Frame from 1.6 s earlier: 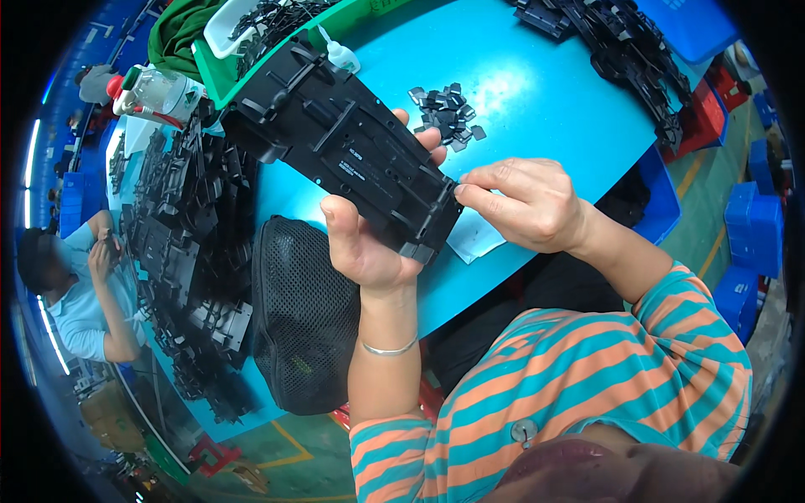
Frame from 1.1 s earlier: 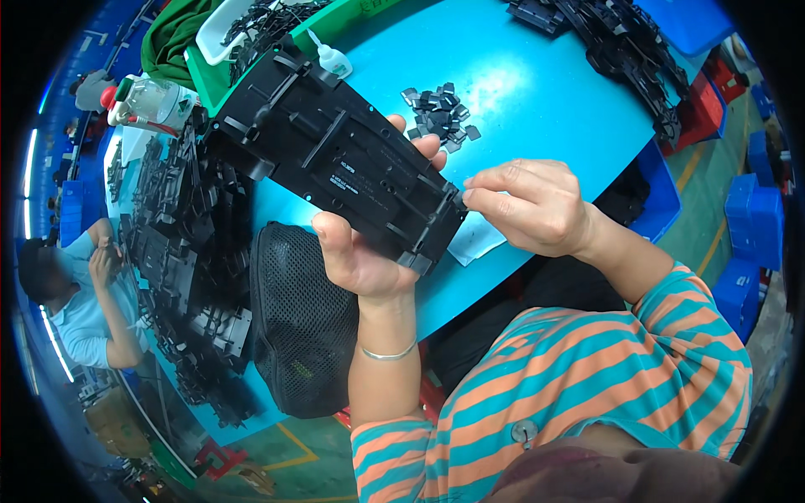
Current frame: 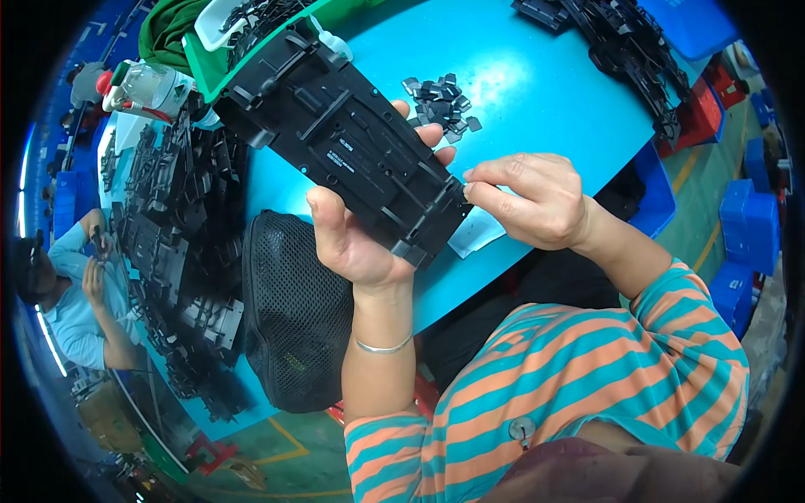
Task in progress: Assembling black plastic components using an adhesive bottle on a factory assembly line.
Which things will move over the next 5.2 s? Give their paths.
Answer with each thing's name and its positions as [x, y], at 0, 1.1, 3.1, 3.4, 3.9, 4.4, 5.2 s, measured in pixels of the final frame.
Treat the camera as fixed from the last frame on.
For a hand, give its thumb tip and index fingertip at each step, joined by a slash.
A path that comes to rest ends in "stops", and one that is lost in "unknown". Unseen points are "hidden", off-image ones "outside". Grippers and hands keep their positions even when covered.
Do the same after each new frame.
black plastic toy car chassis: hidden hidden hidden hidden hidden [654, 93] [589, 92]
pile of black plastic chassis: [619, 44] [619, 44] [619, 44] [619, 44] [619, 44] [619, 44] [596, 11]
left hand: [295, 198]/[364, 105] [296, 189]/[363, 99] [370, 165]/[321, 95] [439, 143]/[417, 99] [464, 120]/[458, 116] [612, 83]/[637, 33] [537, 73]/[597, 63]
right hand: [492, 192]/[477, 187] [488, 180]/[484, 166] [481, 128]/[486, 124] [478, 120]/[482, 117] [486, 110]/[483, 108] [688, 60]/[682, 57] [621, 44]/[619, 46]

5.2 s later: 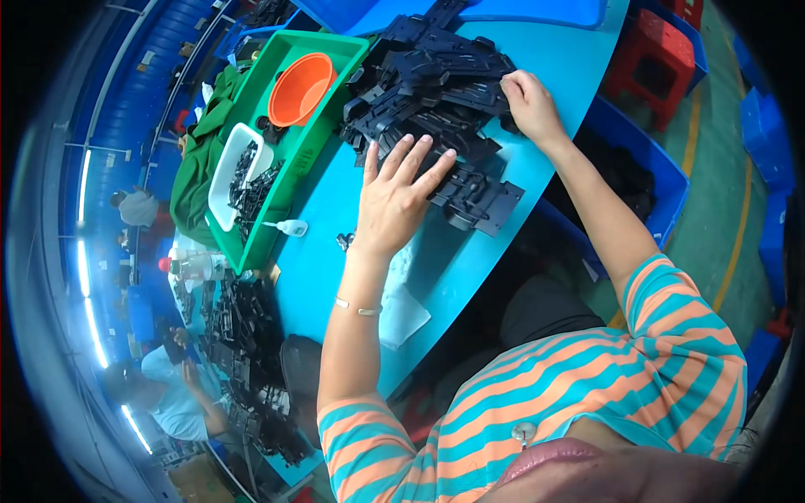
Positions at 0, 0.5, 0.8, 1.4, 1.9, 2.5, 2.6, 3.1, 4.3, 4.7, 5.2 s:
black plastic toy car chassis: [453, 186] [298, 258] [317, 285] [320, 288] [310, 295] [319, 288] stops
pile of black plastic chassis: [428, 98] [416, 125] stops
small black plastic clip: hidden hidden [424, 224] [421, 309] [426, 309] [415, 277] [414, 274] [412, 269] [420, 301] [406, 266] [400, 278]
left hand: [413, 191]/[452, 151] [277, 259]/[291, 230] [287, 294]/[309, 256] [299, 288]/[304, 268] [296, 303]/[295, 265] [296, 295]/[309, 257] [298, 294]/[311, 257] [298, 292]/[314, 257] [292, 293]/[312, 257] [297, 293]/[314, 260] [298, 293]/[319, 256]
right hand: [502, 81]/[506, 81] [486, 102]/[483, 105] [429, 216]/[425, 217] [431, 304]/[422, 303] [435, 304]/[428, 302] [419, 276]/[416, 278] [418, 270]/[412, 273] [416, 266]/[410, 270] [426, 298]/[425, 298] [410, 264]/[406, 267] [402, 274]/[405, 275]

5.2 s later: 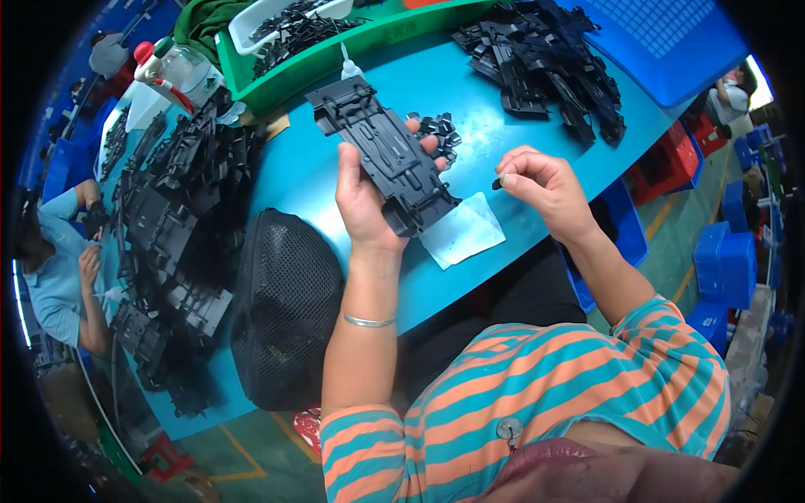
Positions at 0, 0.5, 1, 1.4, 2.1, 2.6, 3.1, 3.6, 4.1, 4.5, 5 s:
black plastic toy car chassis: [384, 153] [396, 152] [438, 166] [400, 194] [365, 146] [363, 142] [366, 134] [368, 132] [373, 131] stops
small black plastic clip: [497, 184] [499, 142] [404, 42] [393, 76] [423, 207] [422, 211] [423, 212] [429, 213] stops
left hand: [338, 146]/[391, 117] [350, 137]/[413, 118] [409, 147]/[448, 123] [485, 202]/[381, 106] [324, 150]/[382, 113] [338, 146]/[386, 111] [355, 146]/[387, 111] [366, 142]/[396, 113] [372, 146]/[401, 110] [378, 147]/[401, 112] [388, 151]/[400, 113]
right hand: [507, 179]/[504, 183] [507, 131]/[500, 131] [407, 36]/[409, 44] [398, 70]/[399, 79] [443, 200]/[444, 191] [448, 207]/[444, 198] [451, 205]/[448, 201] [451, 207]/[450, 204] [458, 211]/[449, 208] [454, 211]/[451, 208] [458, 212]/[454, 212]

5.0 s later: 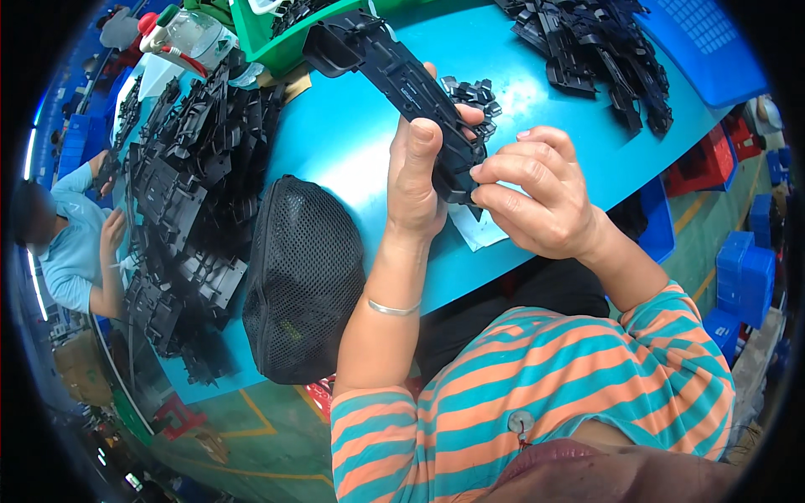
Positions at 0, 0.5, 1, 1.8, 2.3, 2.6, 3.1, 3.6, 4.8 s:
black plastic toy car chassis: [405, 92] [408, 95] [416, 94] [387, 101] [358, 105] [392, 90] [387, 82] [403, 89] [388, 103]
left hand: [422, 121]/[436, 77] [429, 138]/[440, 75] [436, 143]/[445, 76] [380, 138]/[397, 65] [343, 125]/[370, 71] [386, 106]/[401, 65] [382, 100]/[402, 62] [388, 100]/[423, 74] [354, 116]/[398, 68]
right hand: [495, 193]/[491, 194] [503, 201]/[496, 197] [500, 204]/[492, 198] [693, 65]/[386, 43] [494, 85]/[481, 77] [512, 79]/[513, 76] [550, 120]/[539, 116] [582, 140]/[576, 149] [539, 222]/[537, 215]

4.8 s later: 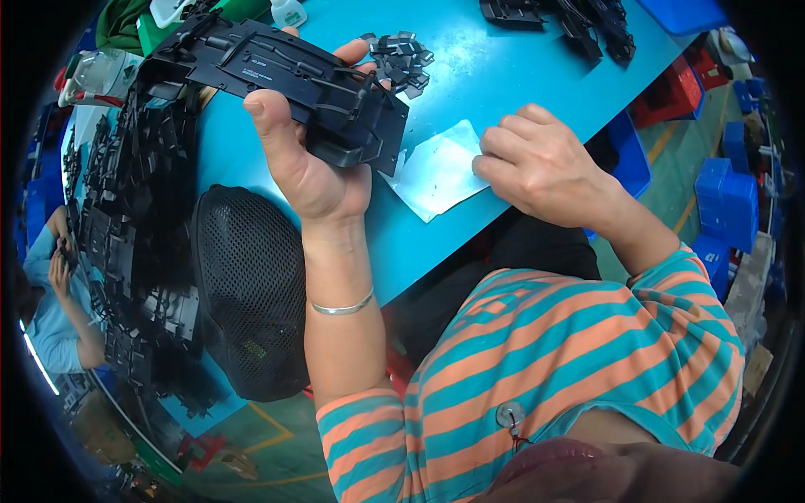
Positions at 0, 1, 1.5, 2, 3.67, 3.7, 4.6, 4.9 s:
black plastic toy car chassis: [287, 78] [284, 78] [285, 76] [293, 76] [303, 75] [302, 75] [308, 67] [307, 66]
small black plastic clip: hidden [477, 175] [478, 171] hidden [436, 112] [434, 112] [429, 121] [430, 119]
left hand: [239, 105]/[300, 37] [244, 107]/[303, 36] [235, 110]/[304, 35] [252, 101]/[312, 33] [240, 125]/[339, 38] [240, 126]/[339, 38] [248, 126]/[362, 44] [250, 126]/[368, 44]
right hand: [499, 174]/[494, 167] [494, 173]/[496, 165] [496, 168]/[495, 160] [492, 164]/[490, 158] [463, 117]/[458, 109] [462, 117]/[457, 109] [461, 121]/[450, 117] [458, 120]/[449, 119]

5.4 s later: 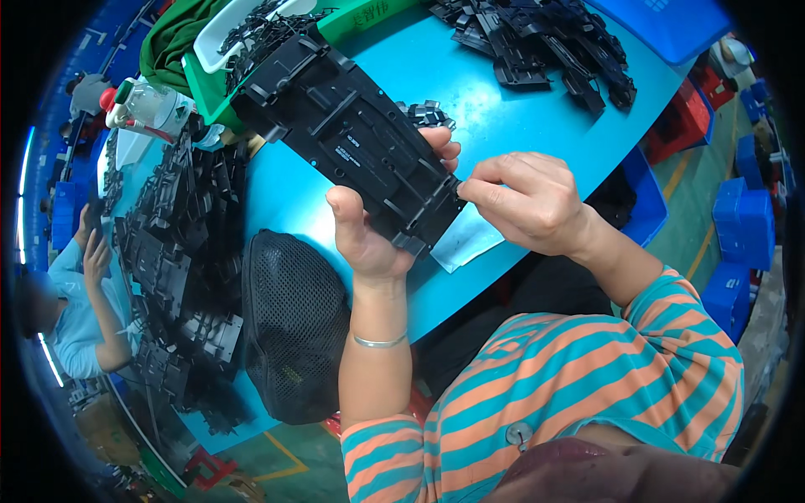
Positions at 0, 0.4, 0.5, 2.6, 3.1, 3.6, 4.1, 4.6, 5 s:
black plastic toy car chassis: hidden hidden hidden [489, 51] [489, 51] [504, 35] [518, 30] [410, 164] [359, 156]
small black plastic clip: hidden hidden hidden hidden hidden hidden hidden [488, 76] [497, 150]
left hand: [316, 204]/[409, 122] [312, 211]/[402, 122] [311, 212]/[398, 123] outside/[124, 495] unknown
right hand: [483, 188]/[474, 188] [476, 192]/[470, 185] [475, 193]/[473, 182] [438, 136]/[416, 124] [493, 72]/[493, 65] [535, 32]/[527, 27] [613, 44]/[613, 38] [493, 72]/[485, 76] [501, 143]/[488, 140]

